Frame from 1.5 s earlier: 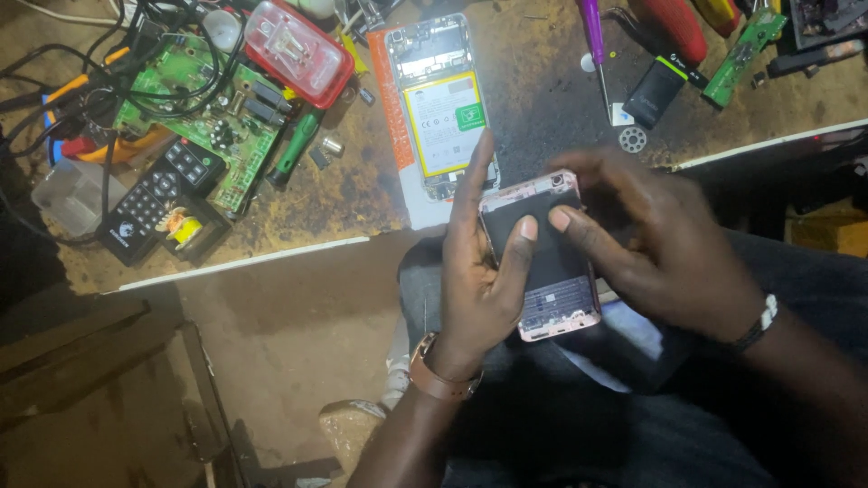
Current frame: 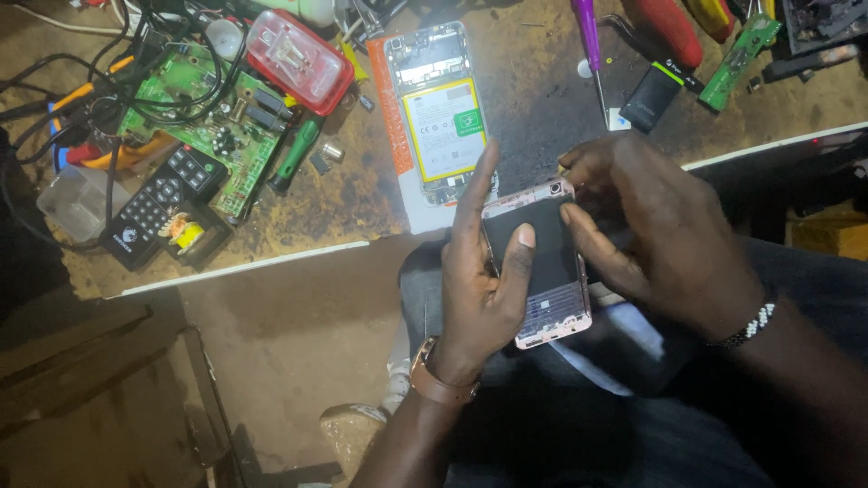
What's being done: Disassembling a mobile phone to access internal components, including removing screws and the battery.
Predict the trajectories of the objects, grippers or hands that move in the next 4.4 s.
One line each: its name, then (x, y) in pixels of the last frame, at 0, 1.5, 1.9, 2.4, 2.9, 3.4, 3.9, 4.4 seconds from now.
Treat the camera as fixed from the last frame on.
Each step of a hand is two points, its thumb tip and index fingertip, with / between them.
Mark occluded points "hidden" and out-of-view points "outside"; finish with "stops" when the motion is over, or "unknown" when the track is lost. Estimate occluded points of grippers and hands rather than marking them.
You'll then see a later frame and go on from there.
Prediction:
pink phone back cover: (538, 264) (535, 263) (535, 260) (531, 262) (530, 264) (532, 262) (537, 271) (595, 331)
thin black sheet: (534, 226) (527, 228) (526, 225) (523, 223) (516, 228) (517, 228) (588, 124) (547, 151)
left hand: (525, 229)/(489, 151) (521, 233)/(477, 148) (530, 232)/(494, 157) (520, 221)/(508, 183) (526, 221)/(509, 185) (528, 221)/(510, 174) (562, 230)/(507, 166) (649, 293)/(583, 157)
right hand: (565, 214)/(572, 187) (562, 235)/(545, 190) (555, 231)/(546, 200) (553, 239)/(543, 177) (558, 226)/(558, 166) (561, 225)/(562, 206) (630, 118)/(653, 111) (700, 89)/(695, 58)

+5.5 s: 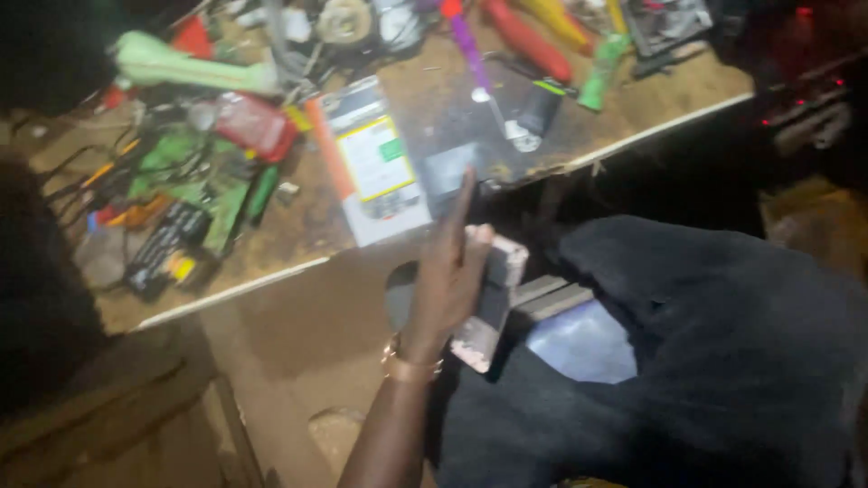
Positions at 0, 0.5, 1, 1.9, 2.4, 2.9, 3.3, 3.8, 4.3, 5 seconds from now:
pink phone back cover: (488, 300) (499, 294) (493, 296) (475, 285) (479, 286) (482, 287) (496, 299) (490, 298) (492, 293) (490, 291)
left hand: (483, 224)/(467, 164) (500, 218)/(478, 156) (499, 215)/(480, 155) (480, 216)/(456, 161) (479, 216)/(459, 160) (484, 216)/(461, 162) (503, 230)/(464, 165) (496, 224)/(461, 165) (486, 216)/(459, 159) (488, 217)/(459, 159)

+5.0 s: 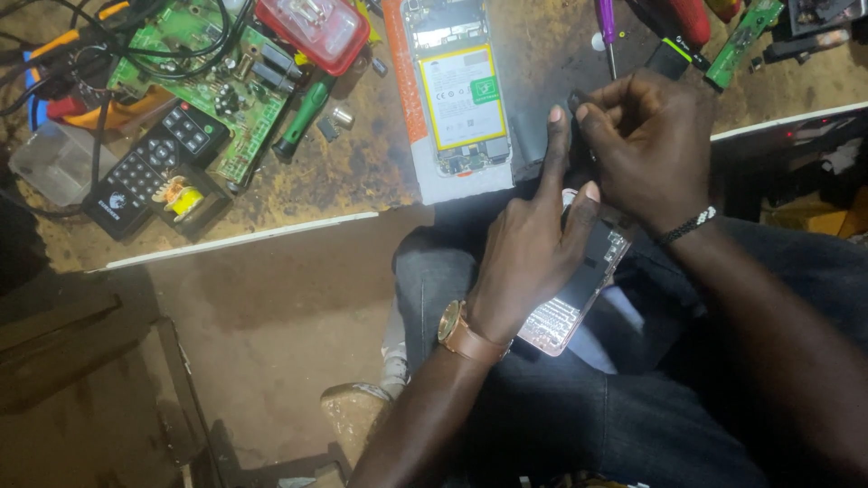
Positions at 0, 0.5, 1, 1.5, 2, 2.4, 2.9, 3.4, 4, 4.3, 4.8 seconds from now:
left hand: (594, 188)/(554, 109) (580, 219)/(551, 117) (582, 219)/(554, 116) (579, 217)/(553, 112) (580, 216)/(552, 114) (577, 220)/(551, 114) stops
right hand: (584, 102)/(588, 108) (581, 103)/(586, 110) (583, 91)/(586, 98) (598, 97)/(601, 105) (597, 98)/(599, 105) (595, 97)/(599, 105) (597, 99)/(599, 108) (587, 92)/(593, 103) (609, 75)/(613, 78) (599, 90)/(606, 91) (585, 99)/(592, 98)

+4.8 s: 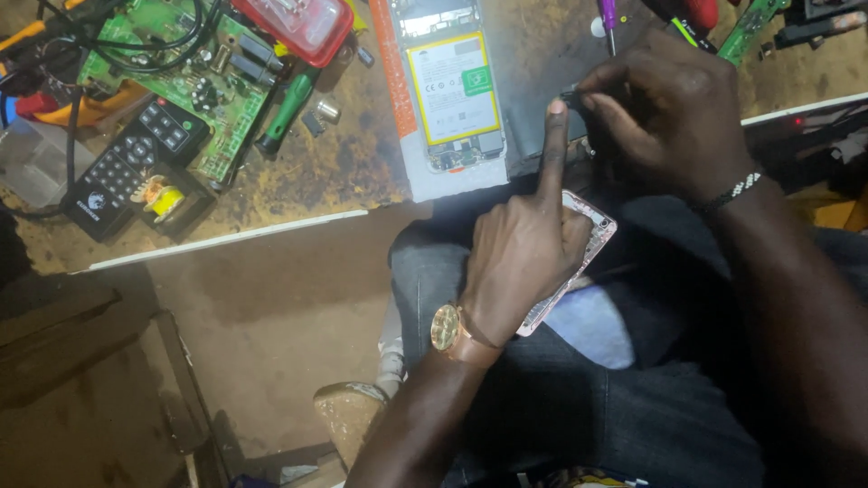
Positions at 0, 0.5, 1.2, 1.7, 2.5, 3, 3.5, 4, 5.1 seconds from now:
small razor blade: (571, 98) (572, 96) (576, 95) (601, 73) (588, 92) (584, 89) (578, 87) hidden hidden
right hand: (582, 91)/(590, 89) (582, 91)/(590, 88) (594, 95)/(601, 92) (609, 78)/(608, 58) (597, 92)/(607, 95) (592, 91)/(599, 99) (591, 81)/(596, 93) (640, 70)/(652, 20) (578, 104)/(587, 103)

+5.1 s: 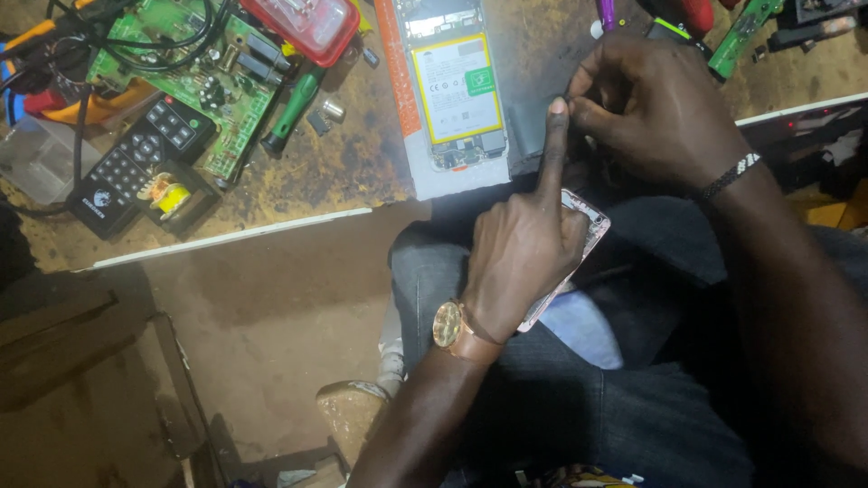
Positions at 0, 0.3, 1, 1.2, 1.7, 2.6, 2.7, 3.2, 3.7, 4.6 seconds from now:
pink phone back cover: (572, 264) (572, 265) (570, 262) (574, 263) (552, 275) (563, 280) (562, 279) (557, 279) (570, 282) (503, 262)
left hand: (564, 218)/(553, 108) (563, 217)/(552, 109) (560, 220)/(554, 108) (572, 212)/(558, 109) (542, 179)/(555, 153) (569, 183)/(565, 176) (566, 182)/(563, 177) (556, 174)/(550, 171) (577, 181)/(577, 183) (472, 159)/(484, 181)
right hand: (572, 104)/(581, 102) (587, 98)/(583, 96) (590, 95)/(592, 86) (592, 96)/(591, 102) (601, 135)/(607, 130) (579, 176)/(586, 168) (581, 173)/(588, 164) (613, 77)/(605, 46) (636, 99)/(630, 76) (539, 128)/(541, 64)

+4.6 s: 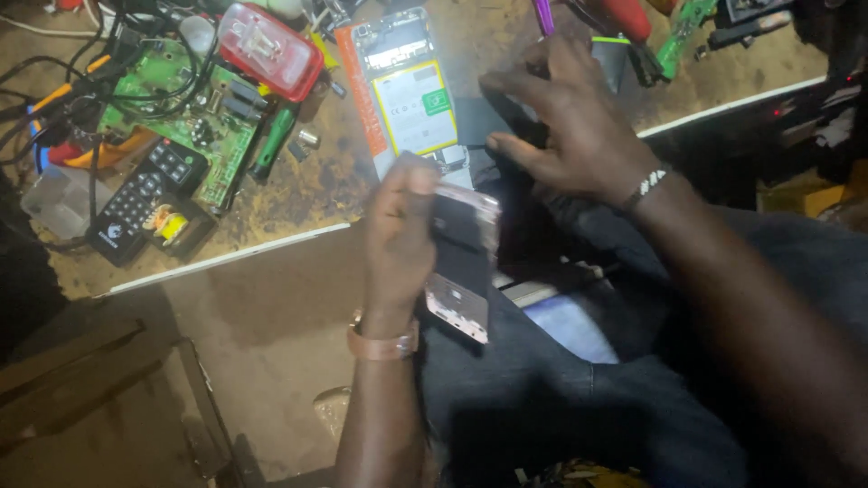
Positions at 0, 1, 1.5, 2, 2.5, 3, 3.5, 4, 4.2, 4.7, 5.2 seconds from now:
pink phone back cover: (460, 263) (492, 227) (502, 216) (500, 216) (499, 216) (491, 208) (493, 210) (495, 210) (496, 213) stops
thin black sheet: (491, 122) (520, 145) (502, 173) (492, 178) (495, 174) (481, 167) (483, 175) stops
left hand: (421, 173)/(439, 191) (468, 196)/(462, 124) (482, 202)/(478, 125) (476, 204)/(479, 125) (471, 182)/(480, 128) (458, 175)/(465, 127) (470, 174)/(470, 146) (476, 178)/(471, 148) (478, 179)/(475, 149) (468, 177)/(461, 146) (477, 181)/(474, 130)
right hand: (491, 140)/(486, 84) (526, 148)/(527, 114) (495, 176)/(504, 128) (487, 180)/(496, 131) (485, 184)/(495, 132) (536, 174)/(524, 147) (526, 172)/(521, 170) (526, 170)/(522, 180) (530, 165)/(518, 173) (541, 155)/(522, 152) (524, 156)/(519, 146)

